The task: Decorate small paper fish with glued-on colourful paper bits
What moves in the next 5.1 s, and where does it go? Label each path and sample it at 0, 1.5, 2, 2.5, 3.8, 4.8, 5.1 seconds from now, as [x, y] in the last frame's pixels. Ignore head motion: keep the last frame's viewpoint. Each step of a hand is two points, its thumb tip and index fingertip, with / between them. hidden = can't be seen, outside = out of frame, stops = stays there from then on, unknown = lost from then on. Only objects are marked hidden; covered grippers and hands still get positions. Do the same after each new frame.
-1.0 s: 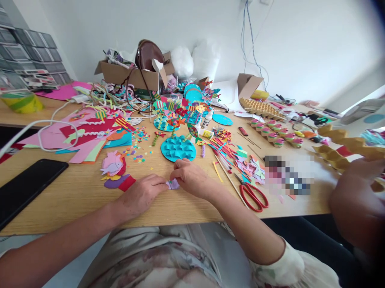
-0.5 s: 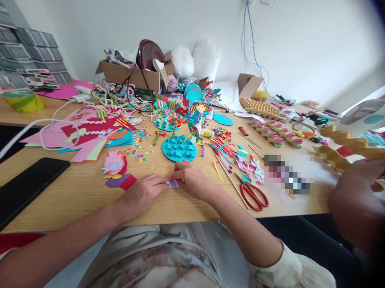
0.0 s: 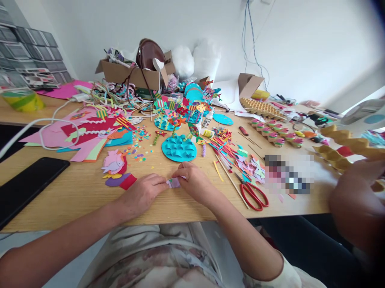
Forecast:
long wooden skewer: [231, 181] [231, 181] [231, 181] [231, 181] [223, 167] [201, 210] [216, 206]
left hand: [163, 187]/[171, 188] [163, 187]/[171, 188] [166, 190]/[172, 188] [166, 190]/[171, 188] [156, 188]/[171, 188] [190, 185]/[190, 195] [187, 186]/[190, 199]
right hand: [179, 177]/[171, 180] [177, 177]/[170, 182] [175, 180]/[170, 185] [181, 178]/[172, 180] [230, 177]/[228, 177] [196, 211]/[191, 206] [201, 195]/[191, 186]

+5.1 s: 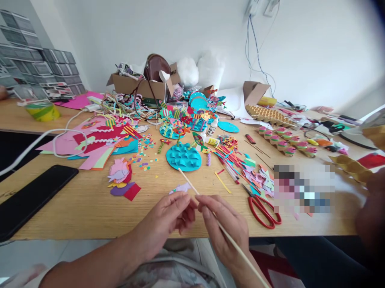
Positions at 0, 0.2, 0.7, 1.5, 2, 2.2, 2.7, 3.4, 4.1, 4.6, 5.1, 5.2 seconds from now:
long wooden skewer: [221, 227] [230, 224] [217, 230] [211, 230] [211, 230] [213, 229] [212, 230] [214, 230] [213, 228] [223, 222] [220, 218] [219, 216]
left hand: [191, 199]/[194, 213] [166, 204]/[175, 204] [167, 204]/[175, 199] [167, 205]/[175, 199] [168, 205]/[174, 200] [168, 205]/[174, 200] [168, 205]/[174, 200] [168, 205]/[175, 200] [167, 205]/[175, 200] [162, 199]/[174, 198] [143, 144]/[145, 146] [145, 145]/[146, 147]
right hand: [205, 210]/[195, 200] [212, 208]/[202, 198] [198, 211]/[192, 210] [193, 210]/[187, 209] [194, 211]/[187, 209] [195, 210]/[189, 208] [195, 212]/[188, 210] [195, 210]/[189, 209] [195, 210]/[189, 209] [208, 206]/[202, 203] stops

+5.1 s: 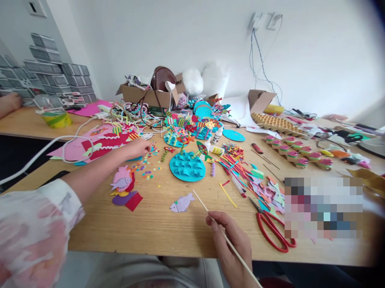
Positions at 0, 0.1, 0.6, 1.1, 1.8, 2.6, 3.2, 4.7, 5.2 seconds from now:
long wooden skewer: [226, 237] [225, 235] [223, 235] [223, 236] [223, 235] [227, 242] [226, 235] [198, 197] [202, 197]
left hand: [147, 151]/[149, 154] [149, 152]/[150, 155] [153, 156]/[153, 152] [153, 153]/[152, 150] [148, 150]/[151, 152] [150, 152]/[150, 154] [151, 148]/[150, 147] [188, 183]/[185, 180] [187, 181]/[185, 180]
right hand: [214, 223]/[208, 218] [214, 223]/[208, 218] [213, 223]/[207, 219] [213, 223]/[207, 219] [212, 223]/[207, 220] [213, 223]/[207, 219] [214, 219]/[206, 213] [189, 183]/[187, 176] [189, 183]/[189, 176]

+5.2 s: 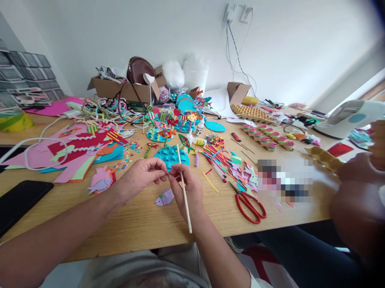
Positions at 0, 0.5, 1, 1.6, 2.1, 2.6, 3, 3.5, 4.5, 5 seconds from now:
long wooden skewer: [183, 187] [188, 189] [188, 189] [184, 190] [185, 193] [187, 199] [186, 206] [180, 212] [198, 202] [211, 191]
small red paper bit: [168, 174] [169, 173] [170, 174] [172, 175] [171, 178] [172, 183] hidden hidden [167, 194] [168, 195]
left hand: [168, 174]/[167, 174] [170, 174]/[170, 173] [172, 176]/[170, 173] [173, 178]/[171, 180] [170, 180]/[171, 182] [171, 185]/[173, 188] [165, 191]/[167, 195] [165, 193]/[165, 203] [168, 196]/[166, 198] [168, 198]/[166, 198]
right hand: [171, 176]/[170, 169] [172, 176]/[173, 170] [174, 176]/[174, 170] [176, 176]/[173, 170] [175, 181]/[173, 173] [176, 188]/[172, 183] [176, 194]/[170, 189] [171, 201]/[162, 201] [200, 197]/[188, 186] [211, 190]/[206, 193]

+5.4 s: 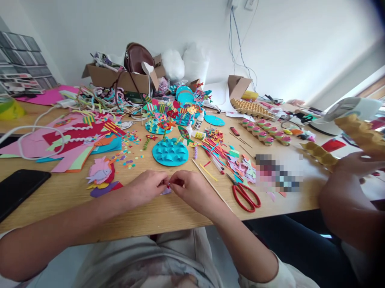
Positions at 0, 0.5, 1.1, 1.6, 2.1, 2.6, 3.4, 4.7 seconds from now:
long wooden skewer: [212, 185] [212, 185] [212, 185] [212, 185] [212, 185] [212, 185] [212, 185] [193, 162]
left hand: [167, 186]/[165, 190] [165, 187]/[165, 190] [165, 184]/[163, 190] [159, 183]/[161, 186] [153, 197]/[160, 199] stops
right hand: [174, 185]/[168, 188] [172, 186]/[166, 191] [171, 184]/[169, 189] [171, 185]/[168, 190] [168, 187]/[166, 191] [167, 188]/[165, 192] [167, 188]/[165, 190] [189, 176]/[188, 179]

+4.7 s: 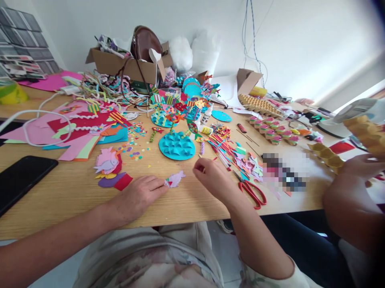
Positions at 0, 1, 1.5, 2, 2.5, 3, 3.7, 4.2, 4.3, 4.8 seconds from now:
long wooden skewer: [201, 158] [226, 190] [206, 232] [210, 167] [194, 162] [195, 160] [194, 158] [195, 158] [194, 158] [190, 158]
left hand: [160, 191]/[168, 190] [170, 191]/[177, 188] [190, 197]/[186, 203] [157, 187]/[167, 189] [162, 186]/[173, 187] [165, 187]/[174, 186] [163, 188]/[172, 189] [160, 189]/[170, 191] stops
right hand: [197, 171]/[195, 174] [223, 191]/[225, 198] [191, 224]/[181, 216] [194, 174]/[188, 178] [182, 170]/[179, 176] [183, 169]/[180, 174] [179, 170]/[177, 176] [180, 169]/[177, 174] stops

